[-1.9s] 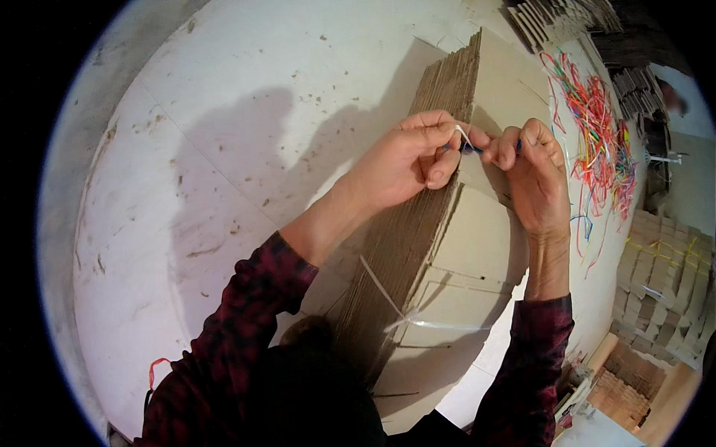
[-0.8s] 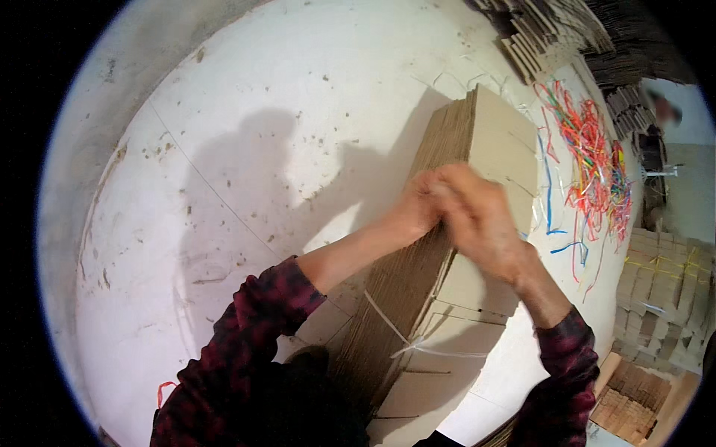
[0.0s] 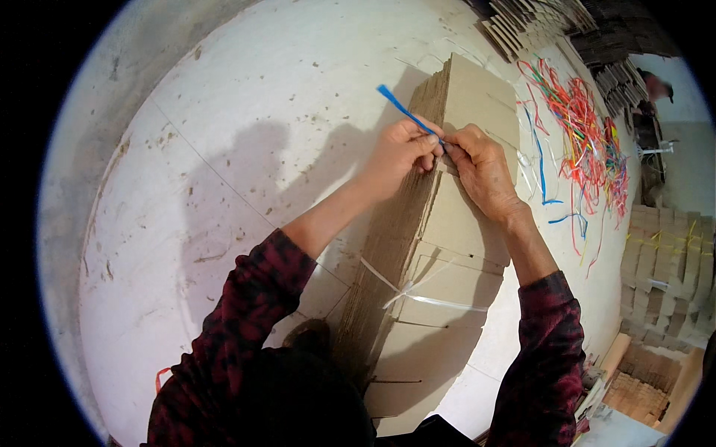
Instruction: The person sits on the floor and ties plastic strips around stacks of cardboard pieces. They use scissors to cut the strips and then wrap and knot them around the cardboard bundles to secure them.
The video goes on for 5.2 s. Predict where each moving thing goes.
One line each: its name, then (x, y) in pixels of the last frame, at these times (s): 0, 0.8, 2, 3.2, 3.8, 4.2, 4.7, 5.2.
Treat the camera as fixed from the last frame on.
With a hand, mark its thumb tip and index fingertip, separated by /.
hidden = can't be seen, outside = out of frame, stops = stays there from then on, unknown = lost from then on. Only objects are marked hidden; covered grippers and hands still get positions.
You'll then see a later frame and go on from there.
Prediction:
bundle of flat cardboard pieces: (431, 229) (431, 229) (431, 229) (301, 177) (535, 163) stops
blue and white plastic strip: (431, 134) (432, 138) (445, 136) (265, 36) (161, 174) (161, 174) hidden hidden
left hand: (437, 137)/(440, 138) (426, 136)/(432, 131) (433, 151)/(433, 136) (309, 193)/(332, 191) (330, 279)/(335, 276) (444, 209)/(446, 204) (497, 200)/(494, 198) (503, 178)/(504, 175)
right hand: (453, 152)/(447, 144) (445, 148)/(445, 146) (458, 136)/(461, 131) (352, 145)/(375, 119) (317, 310)/(316, 266) (455, 398)/(463, 379) (474, 371)/(483, 362) (510, 385)/(517, 377)

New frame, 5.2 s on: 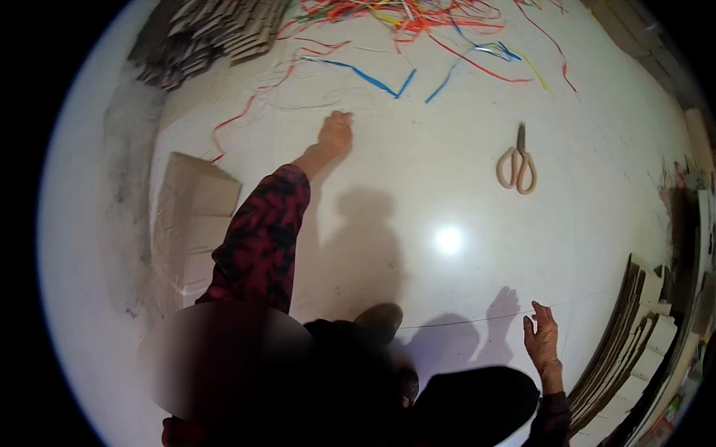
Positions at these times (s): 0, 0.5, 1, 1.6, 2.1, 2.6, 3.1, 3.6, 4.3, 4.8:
white plastic strip: (313, 107) (353, 181) (399, 267) (433, 261) (470, 344) (513, 363) (504, 343) (522, 365) (524, 364) (523, 354)
blue plastic strip: (459, 61) (459, 61) (459, 61) (459, 61) (459, 61) (471, 53) (461, 108) (485, 196) (483, 257) (420, 315)
left hand: (353, 131)/(355, 125) (426, 202)/(428, 202) (431, 282)/(435, 277) (313, 153)/(319, 147) (304, 80)/(305, 78) (440, 119)/(442, 105) (395, 168)/(401, 162) (444, 251)/(437, 248) (423, 226)/(413, 237) (420, 234)/(428, 231)
right hand: (533, 322)/(539, 306) (488, 291)/(493, 278) (479, 263)/(463, 263) (561, 393)/(562, 397) outside (516, 430)/(515, 431) (519, 362)/(521, 362) (453, 272)/(455, 252) (428, 271)/(425, 263) (480, 287)/(471, 290)

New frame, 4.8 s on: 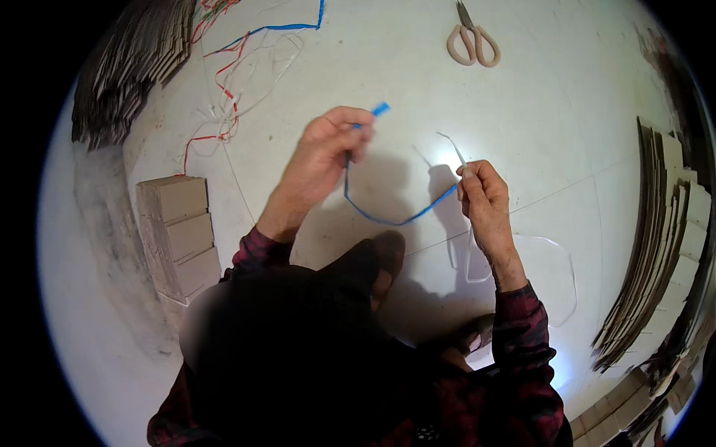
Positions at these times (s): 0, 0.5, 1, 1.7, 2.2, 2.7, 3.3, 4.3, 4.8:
blue plastic strip: (392, 221) (403, 243) (406, 256) (411, 263) (400, 259) (406, 260) (415, 286) (396, 283) (398, 284)
left hand: (357, 128)/(367, 122) (419, 167)/(423, 169) (412, 161)/(412, 168) (426, 193)/(432, 197) (429, 206)/(421, 215) (422, 191)/(411, 200) (434, 198)/(428, 210) (429, 244)/(431, 248) (435, 240)/(425, 251)
right hand: (465, 170)/(457, 178) (434, 176)/(424, 181) (434, 191)/(422, 185) (433, 193)/(435, 189) (451, 185)/(450, 185) (451, 190)/(445, 185) (446, 198)/(450, 209) (442, 233)/(440, 239) (435, 231)/(426, 235)

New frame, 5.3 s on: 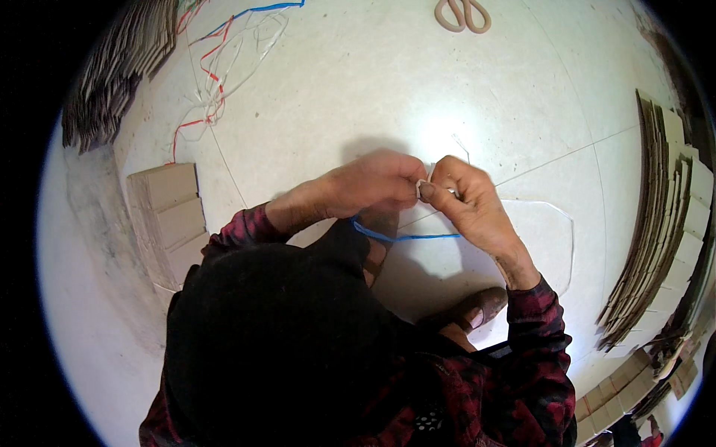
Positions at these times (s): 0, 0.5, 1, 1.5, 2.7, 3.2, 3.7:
white plastic strip: (559, 210) (450, 224) (503, 150) (491, 86) (379, 59) (364, 37) (353, 31)
blue plastic strip: (392, 238) (385, 235) (319, 152) (429, 118) (396, 117) (396, 102) (393, 98)
left hand: (415, 195)/(416, 206) (390, 224)/(394, 224) (256, 64)/(258, 66) (399, 129)/(400, 140) (298, 13)/(318, 9) outside outside
right hand: (435, 186)/(433, 187) (491, 204)/(494, 172) (597, 234)/(598, 245) (558, 151)/(559, 154) (454, 175)/(451, 194) (462, 173)/(458, 190) (459, 179)/(457, 198)

